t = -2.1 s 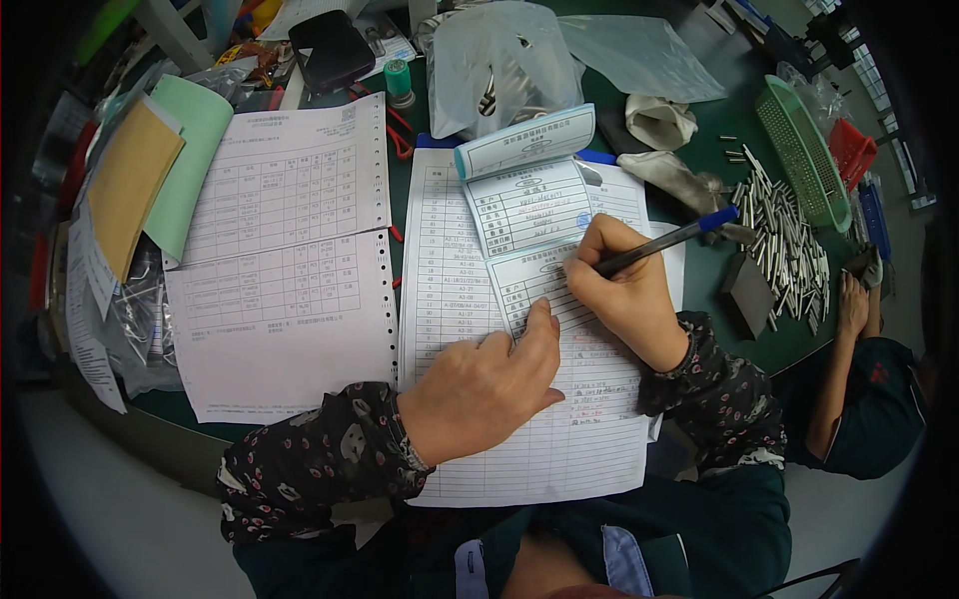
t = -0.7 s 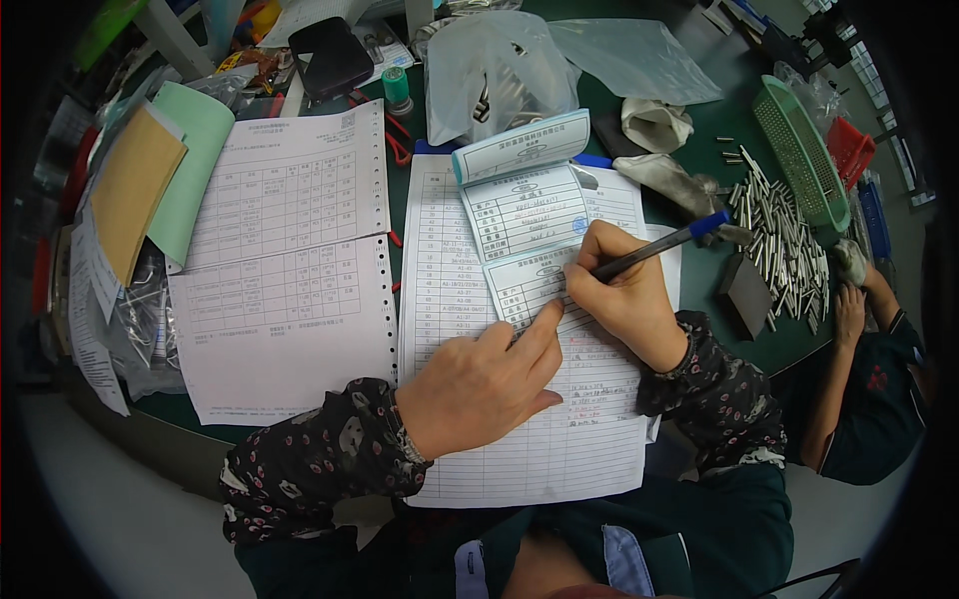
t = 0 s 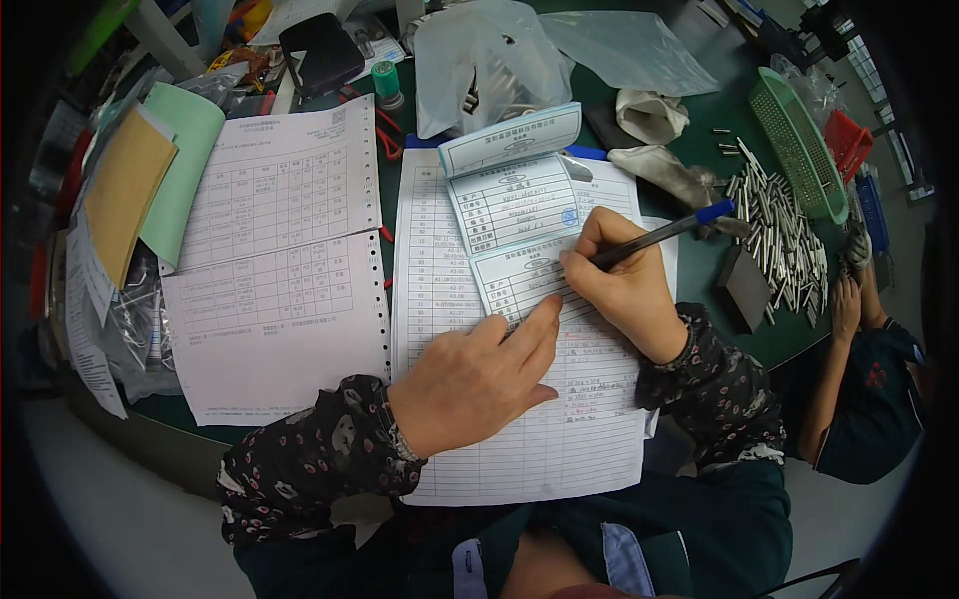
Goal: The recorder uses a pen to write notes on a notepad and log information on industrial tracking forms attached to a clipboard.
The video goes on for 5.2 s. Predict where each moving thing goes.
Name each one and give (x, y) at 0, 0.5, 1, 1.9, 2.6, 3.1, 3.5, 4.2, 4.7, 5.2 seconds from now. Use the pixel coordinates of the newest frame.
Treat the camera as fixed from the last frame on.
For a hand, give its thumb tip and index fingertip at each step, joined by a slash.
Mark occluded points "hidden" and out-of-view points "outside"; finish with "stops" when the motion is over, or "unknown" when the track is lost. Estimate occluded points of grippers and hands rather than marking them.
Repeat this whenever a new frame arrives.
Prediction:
ballpoint pen with blue cap: (650, 238) (648, 240) (649, 237) (651, 236) (651, 236) (657, 230) (652, 230) (634, 242) (625, 250) (629, 252)
right hand: (564, 262)/(588, 266) (563, 266)/(587, 269) (563, 264)/(588, 268) (569, 263)/(591, 267) (570, 262)/(594, 268) (576, 258)/(599, 264) (579, 260)/(600, 264) (542, 272)/(570, 271) (534, 279)/(564, 281) (539, 276)/(565, 279)

